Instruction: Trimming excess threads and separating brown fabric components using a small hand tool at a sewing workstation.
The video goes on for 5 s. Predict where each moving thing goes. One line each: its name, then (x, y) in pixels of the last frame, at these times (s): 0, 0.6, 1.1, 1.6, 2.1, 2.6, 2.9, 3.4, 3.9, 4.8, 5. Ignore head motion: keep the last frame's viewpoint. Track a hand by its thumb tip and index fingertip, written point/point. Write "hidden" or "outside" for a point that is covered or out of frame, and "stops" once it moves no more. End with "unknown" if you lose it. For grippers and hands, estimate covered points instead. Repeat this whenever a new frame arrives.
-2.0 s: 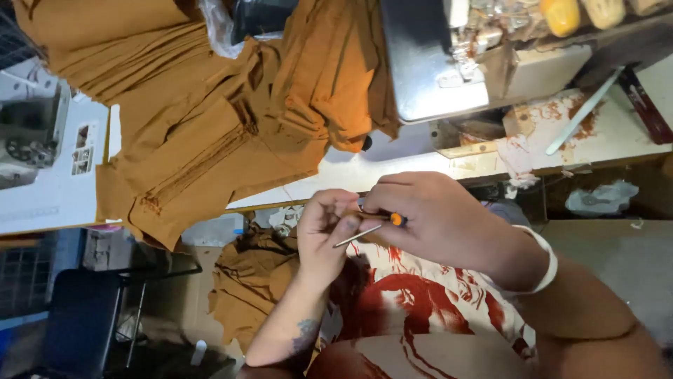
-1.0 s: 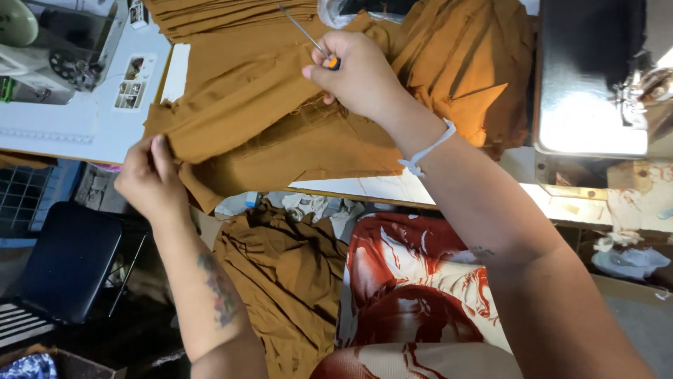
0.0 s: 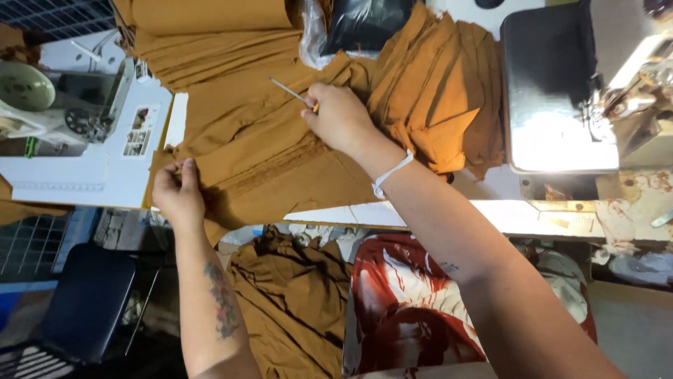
screwdriver with black and orange handle: (310, 105) (297, 125) (297, 169) (517, 317) (596, 335) (564, 310) (569, 331) (603, 337) (642, 345) (608, 328) (602, 339)
brown fabric strip: (252, 144) (254, 151) (264, 159) stops
brown fabric strip: hidden hidden hidden hidden hidden (517, 189) (613, 252) (642, 282) (642, 337) (599, 334) (643, 331)
left hand: (189, 162)/(183, 164) (186, 167)/(175, 155) (239, 164)/(216, 149) (480, 131)/(468, 96) (458, 131)/(440, 132) (479, 221)/(521, 181) (571, 244)/(631, 232) outside/(655, 324) (665, 331)/(644, 313) (623, 302)/(610, 297) (658, 338)/(657, 329)
right hand: (305, 112)/(310, 107) (306, 123)/(301, 115) (309, 161)/(296, 145) (505, 301)/(494, 291) (607, 309)/(572, 304) (555, 329)/(557, 311) (565, 351)/(549, 302) (595, 328)/(591, 317) (639, 358)/(626, 327) (600, 336)/(598, 311) (592, 348)/(585, 318)

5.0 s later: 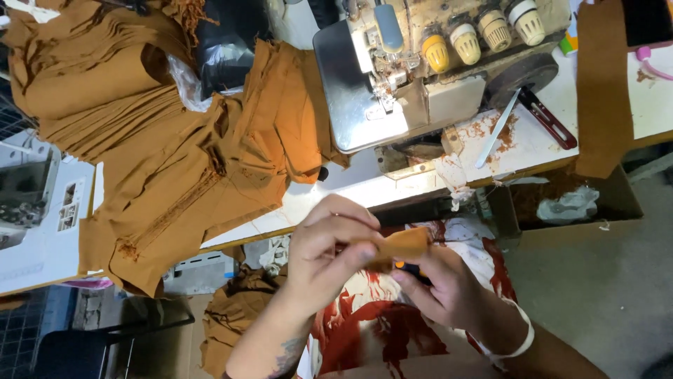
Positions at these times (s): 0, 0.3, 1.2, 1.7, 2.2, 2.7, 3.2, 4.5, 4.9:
screwdriver with black and orange handle: (401, 265) (382, 219) (355, 251) (512, 170) (461, 202) (412, 241) (399, 248) hidden hidden
brown fabric strip: (400, 246) (416, 286) (377, 294) (405, 200) (354, 261) (324, 244) (360, 236) (361, 262) (356, 255)
left hand: (370, 245)/(377, 239) outside (368, 279)/(367, 254) (322, 251)/(329, 232) (268, 292)/(267, 308) (316, 220)/(314, 214) (356, 237)/(348, 222) (349, 239)/(345, 271) (348, 239)/(341, 270)
right hand: (396, 275)/(385, 252) (398, 242)/(387, 224) (330, 256)/(339, 252) (468, 148)/(502, 153) (437, 196)/(441, 200) (409, 252)/(403, 238) (395, 253)/(388, 242) (389, 252)/(380, 243) (382, 253)/(375, 245)

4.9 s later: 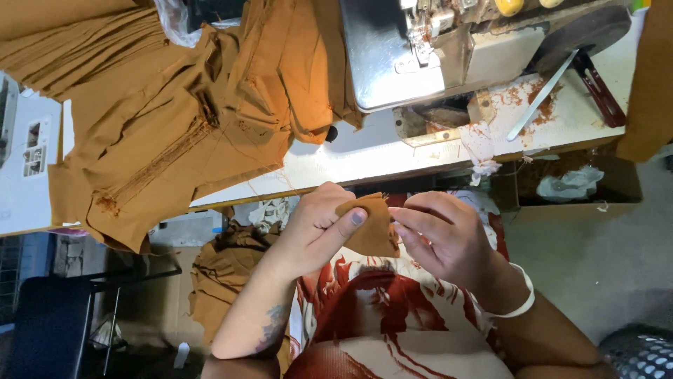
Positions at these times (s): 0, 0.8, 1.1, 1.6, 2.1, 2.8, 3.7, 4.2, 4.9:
screwdriver with black and orange handle: hidden (392, 218) (388, 210) (321, 218) (55, 126) outside (197, 94) (202, 147) (350, 237)
brown fabric strip: (371, 226) (354, 214) (336, 212) (272, 262) (28, 251) (40, 181) (140, 144) (160, 153) (160, 153)
left hand: (365, 209)/(353, 242) (341, 203)/(339, 185) (331, 194)/(327, 194) (298, 199)/(297, 197) (210, 251)/(205, 201) (229, 221)/(187, 189) (109, 165)/(92, 159) (166, 150)/(146, 135) (311, 122)/(315, 94)
right hand: (400, 227)/(393, 216) (384, 223)/(378, 209) (382, 209)/(380, 196) (293, 234)/(288, 197) (45, 154)/(47, 145) outside (199, 107)/(198, 86) (220, 140)/(191, 120) (344, 242)/(328, 230)

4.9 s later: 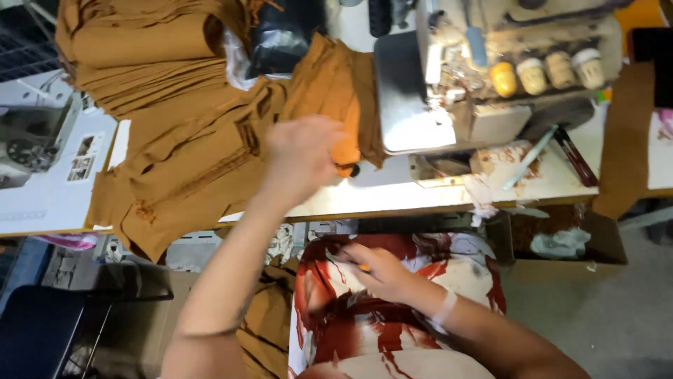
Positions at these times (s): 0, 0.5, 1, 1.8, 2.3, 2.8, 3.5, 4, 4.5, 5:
screwdriver with black and orange handle: (357, 264) (456, 277) (480, 263) (492, 284) (480, 281) (468, 278) (463, 281) (458, 276) (446, 259) (443, 263)
brown fabric strip: hidden (397, 180) (511, 228) (475, 275) (456, 265) (454, 259) (444, 272) (460, 243) (417, 248) (421, 251)
left hand: (335, 157)/(342, 133) (403, 162)/(389, 129) (482, 267)/(497, 213) (481, 260)/(476, 242) (467, 251)/(443, 253) (469, 245)/(460, 229) (458, 250)/(448, 247) (462, 233)/(469, 227) (374, 254)/(383, 242) (418, 246)/(410, 238)
right hand: (351, 268)/(337, 255) (454, 288)/(439, 279) (474, 280)/(468, 247) (489, 288)/(476, 275) (468, 277)/(459, 268) (465, 276)/(459, 276) (463, 281)/(461, 286) (460, 279)/(459, 280) (430, 262)/(429, 250) (443, 267)/(437, 252)

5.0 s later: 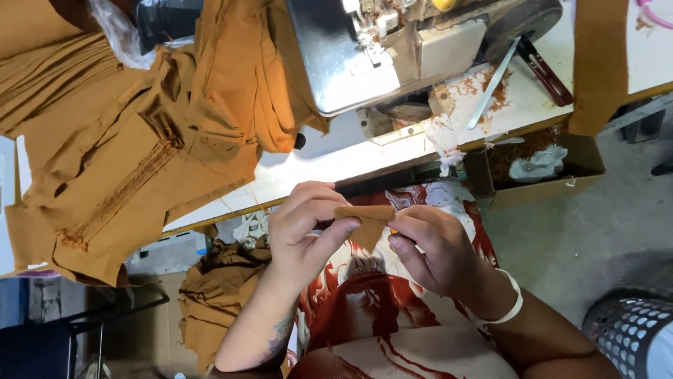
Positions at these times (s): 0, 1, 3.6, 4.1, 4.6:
screwdriver with black and orange handle: (394, 232) (381, 233) hidden hidden hidden
brown fabric strip: (367, 225) (350, 231) (97, 311) (102, 294) (108, 284)
left hand: (361, 221)/(351, 214) (346, 217)/(339, 215) (64, 361)/(48, 348) (73, 340)/(48, 337) (74, 332)/(53, 327)
right hand: (396, 236)/(386, 221) (383, 239)/(371, 221) unknown

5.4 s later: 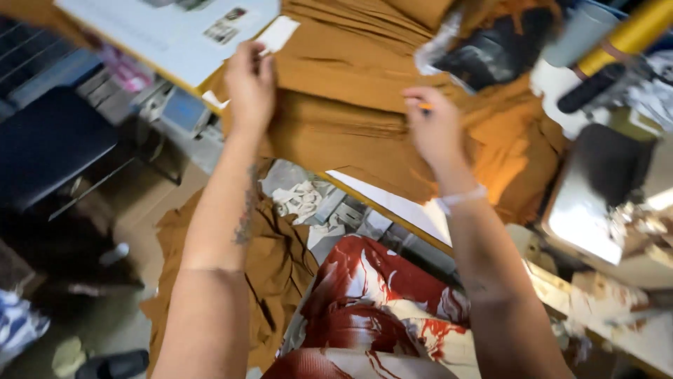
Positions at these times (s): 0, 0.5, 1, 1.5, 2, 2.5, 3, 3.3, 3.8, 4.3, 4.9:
screwdriver with black and orange handle: (424, 106) (392, 114) (473, 310) (488, 340) (461, 360) (477, 327) (502, 335) (500, 334) hidden hidden (491, 332)
brown fabric strip: (339, 82) (342, 103) (333, 108) stops
brown fabric strip: hidden hidden hidden (511, 272) (461, 335) (489, 287) (507, 302) (492, 312) (495, 321) stops
left hand: (266, 63)/(264, 56) (286, 97)/(284, 92) (477, 160)/(465, 141) (517, 250)/(537, 250) (503, 290)/(496, 281) (473, 283)/(468, 279) (517, 298)/(528, 282) (516, 304)/(518, 298) (518, 316)/(519, 309) (515, 315)/(515, 314) (515, 313)/(512, 308)
right hand: (412, 103)/(404, 97) (388, 125)/(388, 115) (456, 293)/(453, 280) (467, 321)/(465, 306) (454, 359)/(441, 332) (468, 333)/(467, 306) (500, 342)/(495, 330) (495, 337)/(500, 326) (498, 336)/(502, 325) (495, 337)/(494, 322) (492, 341)/(484, 323)

